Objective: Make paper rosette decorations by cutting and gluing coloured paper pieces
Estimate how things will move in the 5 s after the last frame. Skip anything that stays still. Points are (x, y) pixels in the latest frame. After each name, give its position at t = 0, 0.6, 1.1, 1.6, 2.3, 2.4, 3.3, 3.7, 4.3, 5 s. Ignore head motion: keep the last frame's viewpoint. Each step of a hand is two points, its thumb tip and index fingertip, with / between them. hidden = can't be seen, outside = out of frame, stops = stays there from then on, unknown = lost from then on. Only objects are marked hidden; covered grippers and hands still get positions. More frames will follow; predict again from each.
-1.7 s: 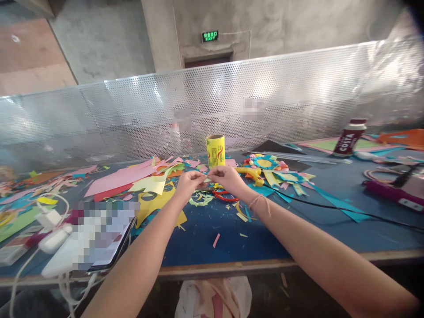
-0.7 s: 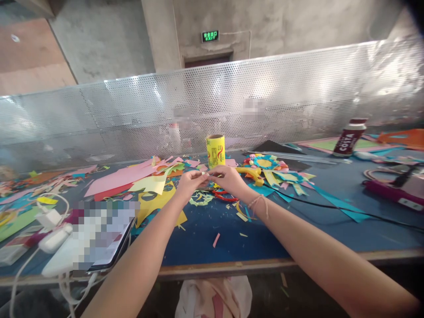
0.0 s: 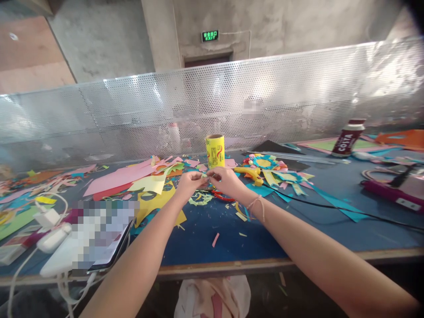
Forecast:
left hand: (211, 178)/(209, 177) (208, 180)/(208, 179) (203, 177)/(204, 176) (202, 178)/(204, 175) (207, 178)/(204, 175) (207, 178)/(204, 175) (208, 182)/(203, 180) (207, 178)/(203, 178) (209, 183)/(205, 179) (206, 178)/(205, 178)

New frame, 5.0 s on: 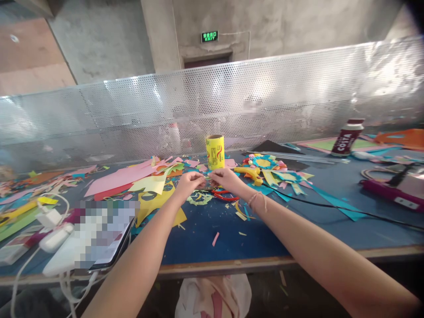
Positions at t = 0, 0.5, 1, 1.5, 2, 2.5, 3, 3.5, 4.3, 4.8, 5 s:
small light green paper piece: (206, 176) (204, 176) (205, 174) (206, 173) (206, 172) (208, 170) (206, 169) (205, 170) (207, 165) stops
left hand: (206, 178)/(205, 179) (202, 174)/(202, 175) (204, 174)/(201, 174) (205, 173)/(202, 175) (207, 172)/(204, 175) (207, 173)/(203, 172) (206, 172)/(202, 171) (206, 172)/(202, 170) (210, 173)/(206, 169) (207, 171)/(203, 168) (207, 171)/(202, 167)
right hand: (208, 176)/(211, 183) (209, 178)/(208, 177) (211, 175)/(210, 174) (210, 173)/(210, 170) (210, 173)/(209, 169) (211, 171)/(210, 170) (209, 171)/(210, 169) (210, 172)/(211, 172) (215, 169)/(213, 168) stops

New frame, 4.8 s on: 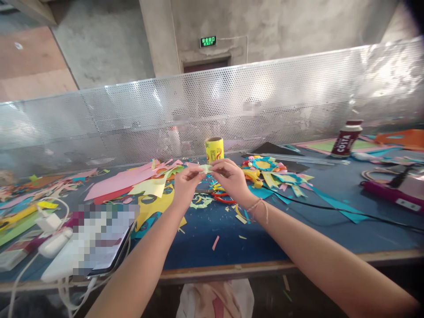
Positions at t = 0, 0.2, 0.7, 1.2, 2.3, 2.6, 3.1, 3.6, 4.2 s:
small light green paper piece: (205, 168) (204, 169) (205, 167) (205, 168) (206, 175) stops
right hand: (212, 173)/(211, 172) (211, 173)/(210, 171) (212, 172)/(210, 171) (212, 169)/(210, 168) (211, 178)/(211, 172) (211, 179)/(210, 173) (209, 182)/(211, 177) stops

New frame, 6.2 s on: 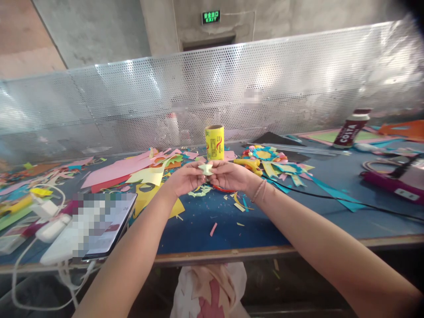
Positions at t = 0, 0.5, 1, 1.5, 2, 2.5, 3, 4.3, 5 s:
right hand: (211, 172)/(210, 167) (211, 170)/(210, 165) (211, 169)/(210, 164) (211, 169)/(211, 162) (210, 168)/(211, 163) (213, 164)/(210, 158) (211, 166)/(213, 161) (209, 166)/(209, 161) (206, 167)/(209, 166)

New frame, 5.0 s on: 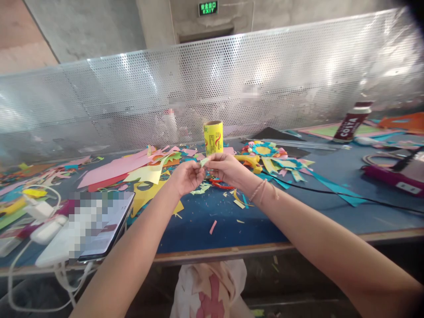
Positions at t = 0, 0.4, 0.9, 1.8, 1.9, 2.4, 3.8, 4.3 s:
left hand: (199, 168)/(202, 162) (202, 157)/(201, 159) (206, 159)/(202, 162) (205, 161)/(208, 158) (206, 162)/(208, 158) (203, 157)/(204, 153) (202, 159)/(205, 159) (205, 157)/(204, 158)
right hand: (205, 164)/(207, 163) (203, 164)/(205, 162) (203, 164)/(208, 162) (204, 161)/(205, 162) (205, 160)/(205, 162) (210, 154)/(211, 156) (204, 159)/(207, 160) (203, 160)/(205, 163)

